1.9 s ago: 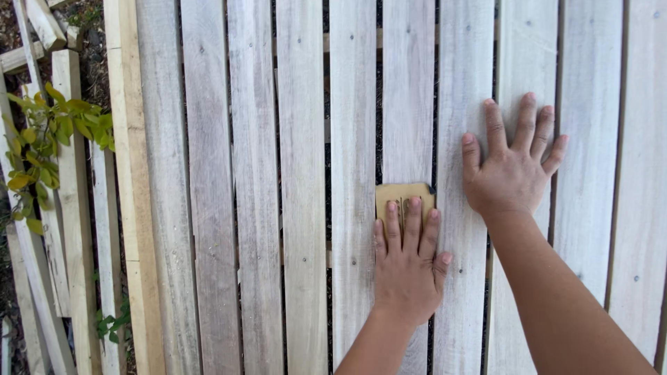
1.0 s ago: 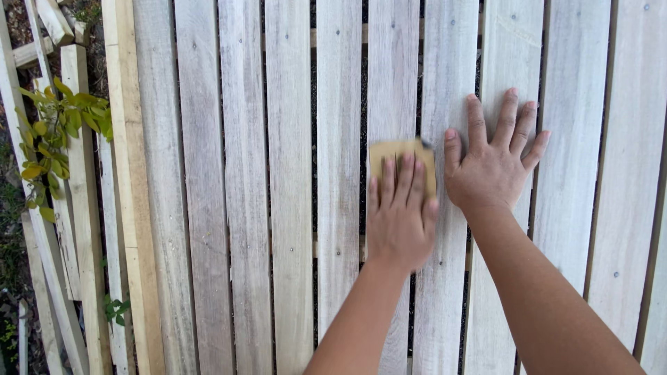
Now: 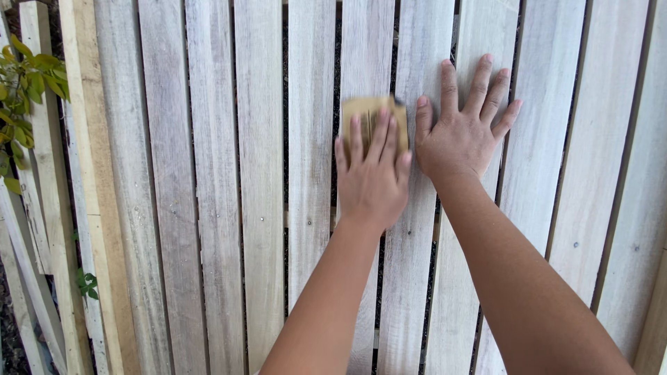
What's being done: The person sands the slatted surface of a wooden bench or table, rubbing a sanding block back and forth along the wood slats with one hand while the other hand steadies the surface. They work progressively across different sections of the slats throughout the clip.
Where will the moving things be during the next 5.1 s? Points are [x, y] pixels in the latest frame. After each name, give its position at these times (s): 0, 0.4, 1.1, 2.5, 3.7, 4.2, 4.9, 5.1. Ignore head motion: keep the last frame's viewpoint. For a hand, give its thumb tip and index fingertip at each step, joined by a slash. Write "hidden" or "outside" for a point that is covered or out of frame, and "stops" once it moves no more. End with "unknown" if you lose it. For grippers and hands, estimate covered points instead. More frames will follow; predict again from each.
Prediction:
tan sandpaper sanding block: [373, 127] [370, 168] [374, 122] [366, 118] outside [318, 191] [320, 86] [319, 190]
left hand: [405, 153]/[393, 119] [405, 192]/[395, 154] [407, 153]/[392, 116] [408, 143]/[389, 101] outside [349, 227]/[342, 186] [361, 121]/[344, 73] [351, 225]/[339, 183]
right hand: [423, 96]/[447, 59] [422, 96]/[446, 60] [425, 98]/[448, 63] [427, 103]/[451, 70] [425, 104]/[452, 70] [422, 93]/[449, 55] [382, 95]/[405, 55] [382, 96]/[405, 55]

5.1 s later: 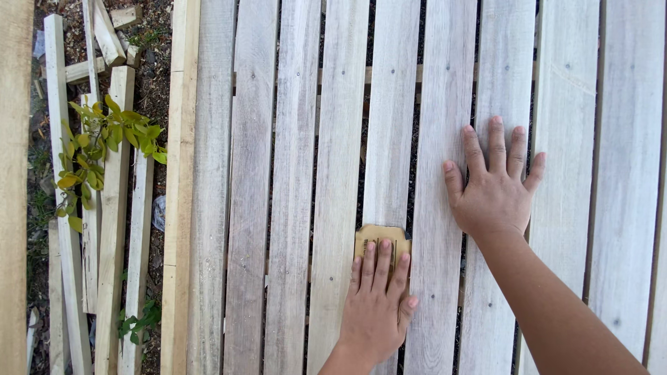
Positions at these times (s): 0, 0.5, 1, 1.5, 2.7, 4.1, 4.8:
tan sandpaper sanding block: [381, 253] [395, 55] [383, 186] [390, 89] [384, 157] [389, 91] [391, 62]
left hand: [415, 292]/[404, 247] [433, 84]/[418, 43] [418, 220]/[402, 176] [425, 117]/[409, 77] [427, 183]/[404, 142] [420, 122]/[405, 83] [427, 92]/[410, 54]

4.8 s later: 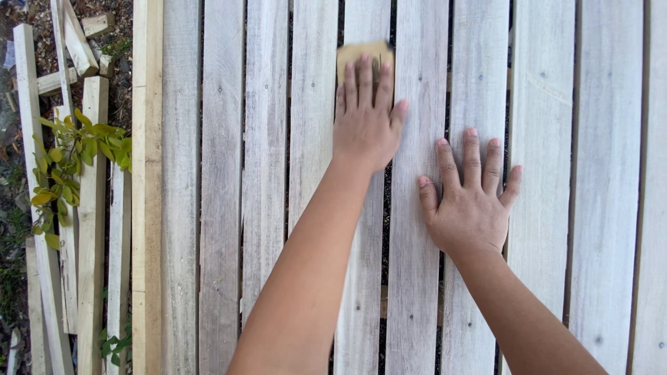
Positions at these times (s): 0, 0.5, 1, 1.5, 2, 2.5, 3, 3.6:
tan sandpaper sanding block: [365, 71] [364, 61] [360, 211] [365, 187] [369, 108] [363, 251] [368, 128] [370, 104]
left hand: [403, 101]/[385, 62] [402, 84]/[384, 44] [401, 241]/[389, 195] [404, 222]/[390, 177] [411, 137]/[393, 98] [400, 289]/[388, 243] [405, 164]/[391, 123] [409, 138]/[392, 98]

